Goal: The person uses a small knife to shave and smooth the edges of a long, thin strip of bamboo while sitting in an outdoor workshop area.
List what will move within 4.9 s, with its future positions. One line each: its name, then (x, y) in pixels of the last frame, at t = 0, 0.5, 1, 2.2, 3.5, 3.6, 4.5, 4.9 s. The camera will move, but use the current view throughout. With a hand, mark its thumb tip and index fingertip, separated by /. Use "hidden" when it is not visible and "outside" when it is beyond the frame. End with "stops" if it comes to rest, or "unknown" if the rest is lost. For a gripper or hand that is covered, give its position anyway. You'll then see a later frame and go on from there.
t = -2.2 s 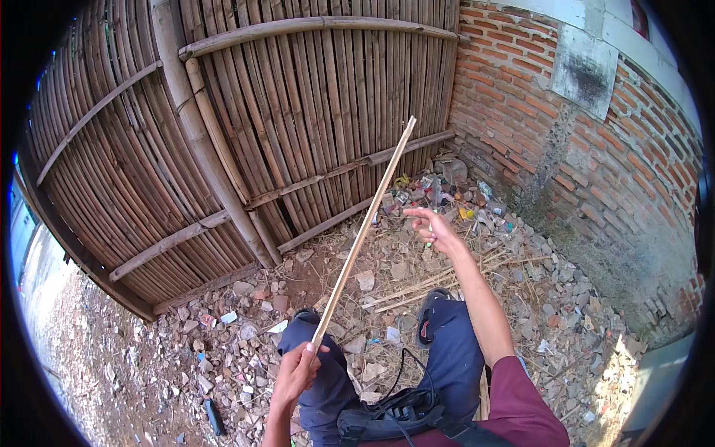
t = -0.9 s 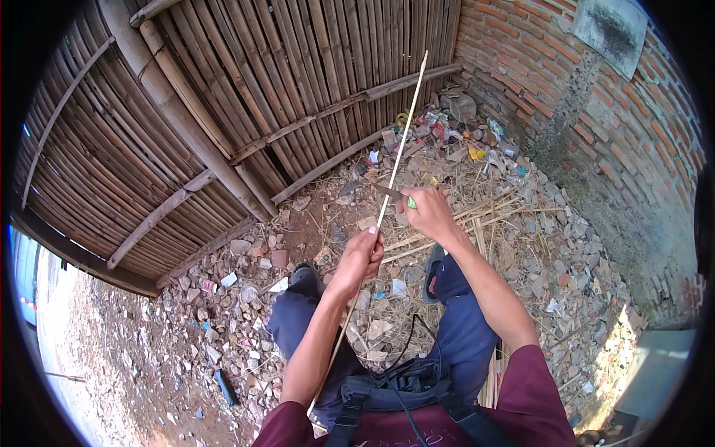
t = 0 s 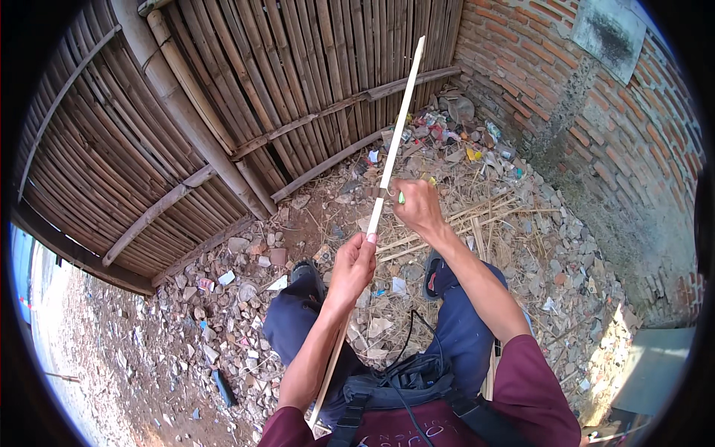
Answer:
long thin bamboo strip: (373, 223) (388, 233) (361, 252) (389, 246) (380, 273) (379, 274) (331, 262) (353, 237)
small green-handled knife: (393, 196) (426, 159) (453, 163) (421, 184) (446, 149) (438, 155) (477, 155) (422, 161)
left hand: (373, 236)/(374, 254) (373, 281)/(371, 299) (348, 312)/(346, 328) (370, 317)/(366, 330) (354, 346)/(349, 360) (353, 346)/(348, 358) (314, 351)/(313, 365) (338, 295)/(336, 307)
right hand: (398, 195)/(396, 193) (432, 163)/(426, 159) (440, 171)/(439, 181) (424, 177)/(421, 180) (449, 153)/(446, 147) (443, 153)/(441, 155) (470, 155)/(465, 163) (413, 162)/(391, 172)

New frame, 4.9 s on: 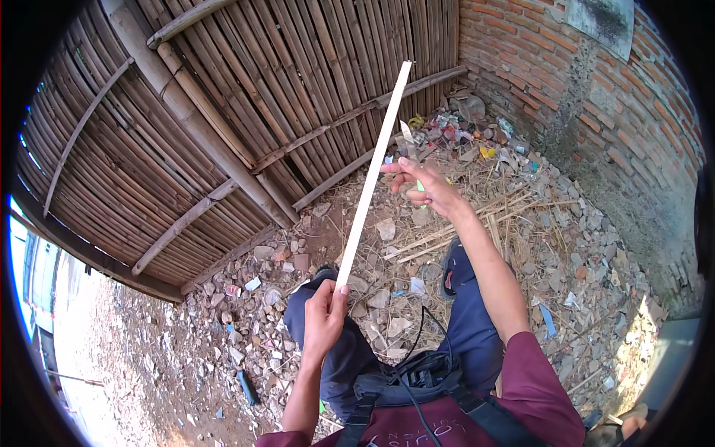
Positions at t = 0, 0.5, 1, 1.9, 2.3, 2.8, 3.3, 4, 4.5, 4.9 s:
long thin bamboo strip: (355, 235) (373, 229) (398, 232) (416, 232) (415, 221) (399, 205) (391, 201) (406, 207) (392, 189) (391, 198)
small green-handled knife: (414, 160) (424, 155) (476, 138) (508, 148) (511, 154) (498, 152) (472, 149) (457, 159) (422, 180) (394, 213)
left hand: (343, 288)/(342, 300) (362, 278)/(354, 278) (345, 334)/(326, 305) (339, 339)/(324, 351) (357, 316)/(350, 329) (353, 302)/(352, 312) (351, 304)/(353, 312) (367, 292)/(366, 296) (364, 281)/(363, 285) (366, 275)/(369, 281)
right hand: (404, 161)/(388, 173) (403, 164)/(398, 173) (456, 137)/(451, 143) (494, 130)/(485, 135) (502, 141)/(490, 143) (486, 141)/(495, 147) (461, 150)/(474, 146) (452, 164)/(456, 146) (420, 184)/(414, 184) (396, 207)/(396, 203)

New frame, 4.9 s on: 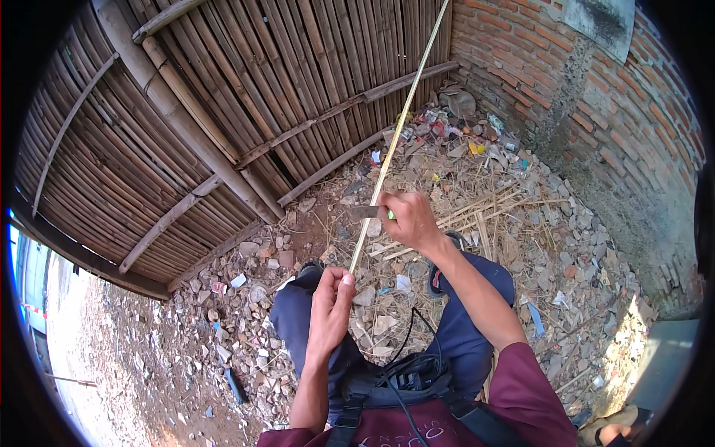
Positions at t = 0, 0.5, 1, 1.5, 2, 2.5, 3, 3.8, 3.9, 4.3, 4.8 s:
long thin bamboo strip: (375, 197) (376, 193) (376, 187) (371, 186) (382, 181) (379, 184) (384, 205) (389, 196) (389, 196) (401, 200) (401, 217)
small green-handled knife: (379, 212) (380, 212) (382, 197) (380, 193) (387, 189) (405, 167) (396, 184) (400, 186) (403, 182) (418, 174) (439, 160)
left hand: (349, 277)/(352, 282) (359, 266)/(360, 275) (359, 274)/(352, 281) (347, 286)/(341, 293) (355, 287)/(349, 294) (342, 292)/(339, 301) (348, 288)/(349, 302) (354, 289)/(354, 302) (355, 292)/(353, 304) (356, 302)/(353, 312) (346, 322)/(345, 329)
right hand: (381, 206)/(381, 201) (382, 203)/(386, 205) (385, 185)/(388, 191) (382, 187)/(385, 195) (391, 176)/(392, 187) (412, 165)/(410, 167) (398, 181)/(399, 187) (399, 177)/(395, 185) (403, 173)/(400, 182) (420, 163)/(413, 168) (434, 152)/(428, 156)

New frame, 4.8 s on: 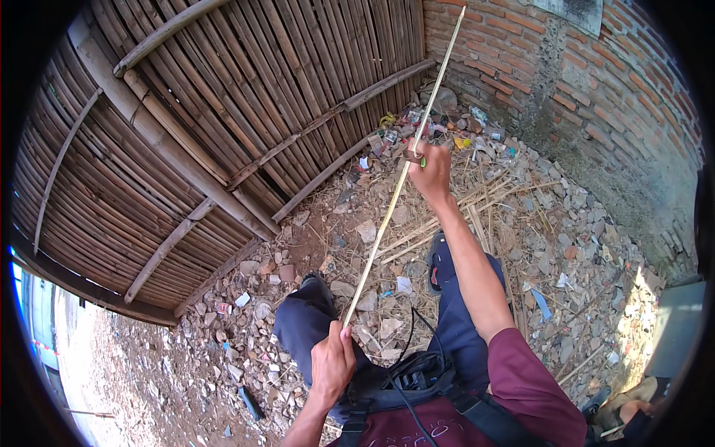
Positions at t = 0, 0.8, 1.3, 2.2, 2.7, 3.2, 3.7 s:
long thin bamboo strip: (387, 219) (358, 237) (369, 235) (366, 240) (350, 234) stops
small green-handled knife: (418, 159) (394, 166) (401, 163) (423, 145) (412, 151) (409, 157) (410, 158)
left hand: (345, 327)/(345, 334) (330, 328)/(330, 336) (341, 326)/(336, 339) (338, 329)/(334, 338) (327, 321)/(320, 327) (328, 319)/(321, 326) (328, 321)/(328, 330)
right hand: (412, 152)/(408, 157) (393, 160)/(389, 165) (399, 158)/(396, 167) (418, 142)/(408, 147) (386, 152)/(379, 156) (383, 156)/(385, 162) (385, 149)/(386, 152)

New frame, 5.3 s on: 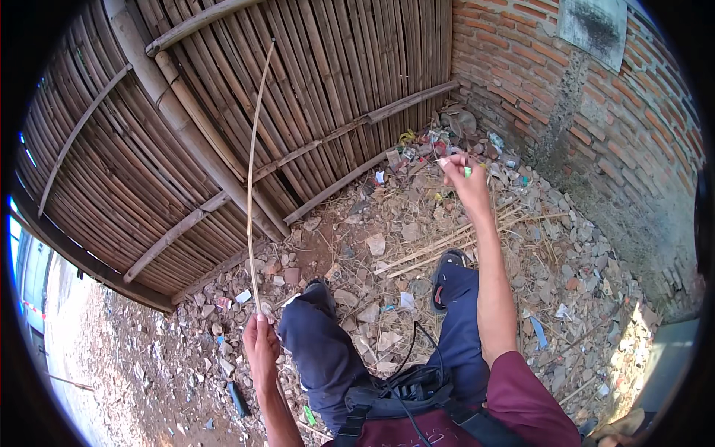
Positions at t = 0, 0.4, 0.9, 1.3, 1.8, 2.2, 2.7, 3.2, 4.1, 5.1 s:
long thin bamboo strip: (250, 207) (331, 214) (340, 216) (343, 215) (344, 213) (358, 215) (348, 215) (354, 226) (407, 230) (372, 220)
small green-handled knife: (456, 165) (400, 182) (352, 223) (352, 217) (353, 217) (387, 182) (369, 207) (379, 216) (430, 178) (382, 216)
left hand: (258, 314)/(267, 328) (300, 315)/(309, 338) (310, 308)/(320, 335) (310, 313)/(319, 339) (312, 319)/(320, 341) (317, 329)/(323, 351) (313, 330)/(317, 349) (330, 324)/(327, 337) (363, 335)/(359, 344) (353, 324)/(355, 335)
right hand: (459, 158)/(454, 157) (392, 191)/(402, 173) (355, 232)/(361, 219) (355, 227)/(359, 218) (358, 226)/(364, 221) (387, 193)/(391, 191) (370, 216)/(377, 211) (381, 211)/(377, 206) (424, 177)/(418, 186) (384, 209)/(386, 215)

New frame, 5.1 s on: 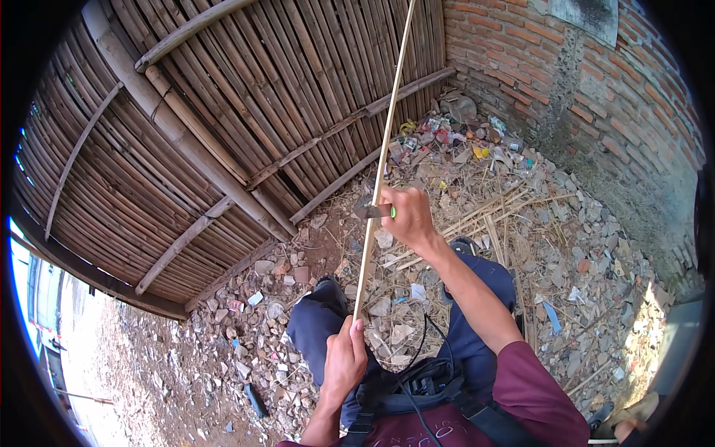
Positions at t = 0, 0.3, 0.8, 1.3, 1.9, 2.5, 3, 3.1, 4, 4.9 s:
long thin bamboo strip: (372, 215) (372, 214) (381, 215) (406, 225) (405, 252) (403, 271) (366, 268) (365, 261) (393, 210) (374, 226)
small green-handled knife: (383, 210) (384, 207) (405, 182) (428, 170) (455, 143) (467, 136) (492, 142) (483, 155) (450, 143) (410, 188)
left hand: (359, 321)/(362, 332) (358, 324)/(361, 333) (355, 328)/(355, 339) (369, 341)/(363, 349) (358, 362)/(353, 372) (347, 382)/(342, 388) (316, 381)/(319, 398) (314, 372)/(317, 391) (366, 281)/(358, 277) (374, 224)/(374, 243)
right hand: (385, 203)/(387, 209) (389, 194)/(389, 202) (411, 175)/(405, 180) (425, 162)/(423, 169) (453, 141)/(451, 144) (468, 135)/(468, 136) (490, 139)/(477, 137) (473, 139)/(457, 145) (418, 141)/(408, 141) (416, 193)/(412, 195)

